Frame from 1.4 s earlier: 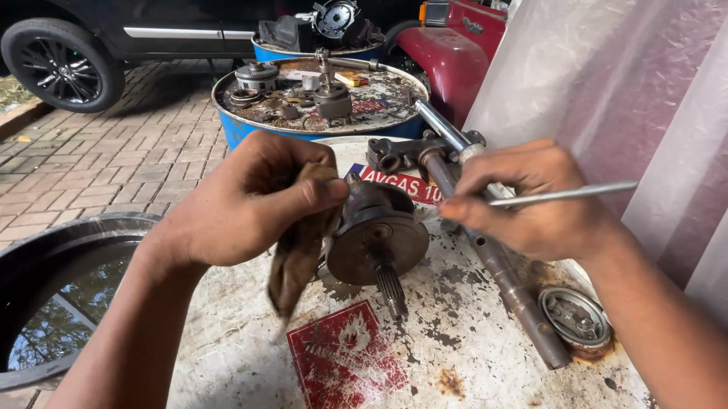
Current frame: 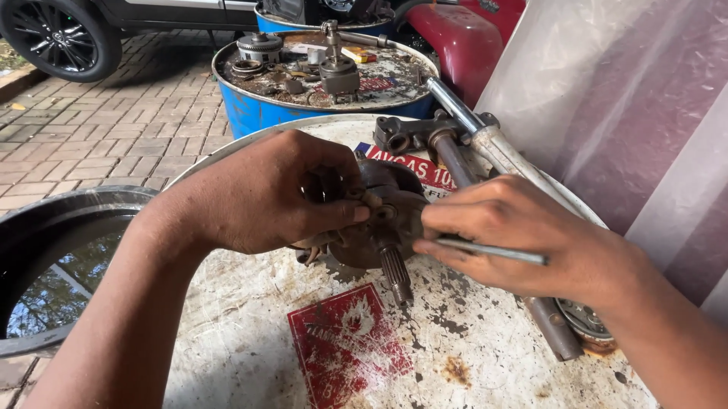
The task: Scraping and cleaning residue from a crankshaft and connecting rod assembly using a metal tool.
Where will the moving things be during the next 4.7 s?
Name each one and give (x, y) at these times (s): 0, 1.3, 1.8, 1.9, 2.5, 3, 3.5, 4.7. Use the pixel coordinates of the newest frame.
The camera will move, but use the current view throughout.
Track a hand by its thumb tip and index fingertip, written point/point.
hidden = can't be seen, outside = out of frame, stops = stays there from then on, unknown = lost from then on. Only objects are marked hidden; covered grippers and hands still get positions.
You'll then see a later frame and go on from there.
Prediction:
thin metal scraper rod: (472, 248) (481, 250) (489, 252) (482, 249) (476, 243) (482, 239) (475, 241) (611, 205)
dirty brown rag: (328, 233) (327, 233) (323, 236) (320, 237) (323, 235) (325, 233) (328, 234) (415, 222)
left hand: (369, 216)/(359, 216) (366, 219)/(358, 215) (359, 224)/(359, 215) (356, 224)/(351, 213) (360, 222)/(354, 213) (361, 222)/(353, 216) (362, 221)/(354, 215) (355, 240)/(389, 256)
right hand: (417, 244)/(422, 230) (416, 248)/(429, 246) (405, 234)/(438, 244) (409, 259)/(437, 255) (404, 257)/(429, 252) (414, 256)/(431, 253) (405, 253)/(435, 251) (496, 159)/(513, 185)

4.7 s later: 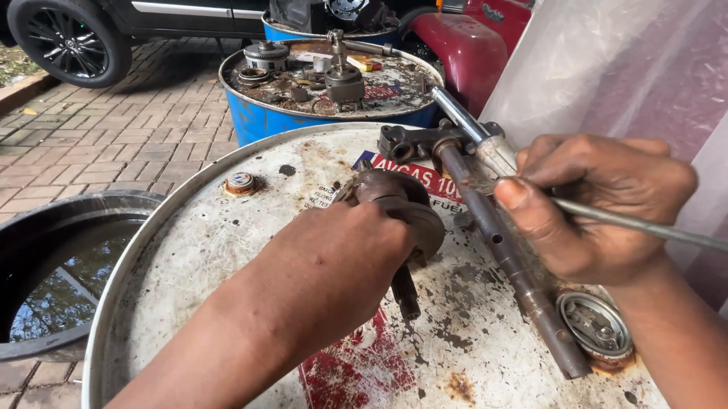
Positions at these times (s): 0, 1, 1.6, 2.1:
thin metal scraper rod: (620, 220) (618, 238) (612, 198) (601, 202)
dirty brown rag: (419, 233) (413, 221) (397, 237) (401, 240)
left hand: (358, 251)/(392, 267) (403, 234)/(410, 203) (436, 198)/(407, 179) (399, 243)/(411, 200)
right hand: (502, 172)/(519, 198) (482, 187)/(504, 201) (500, 151)/(518, 172) (488, 161)/(508, 180)

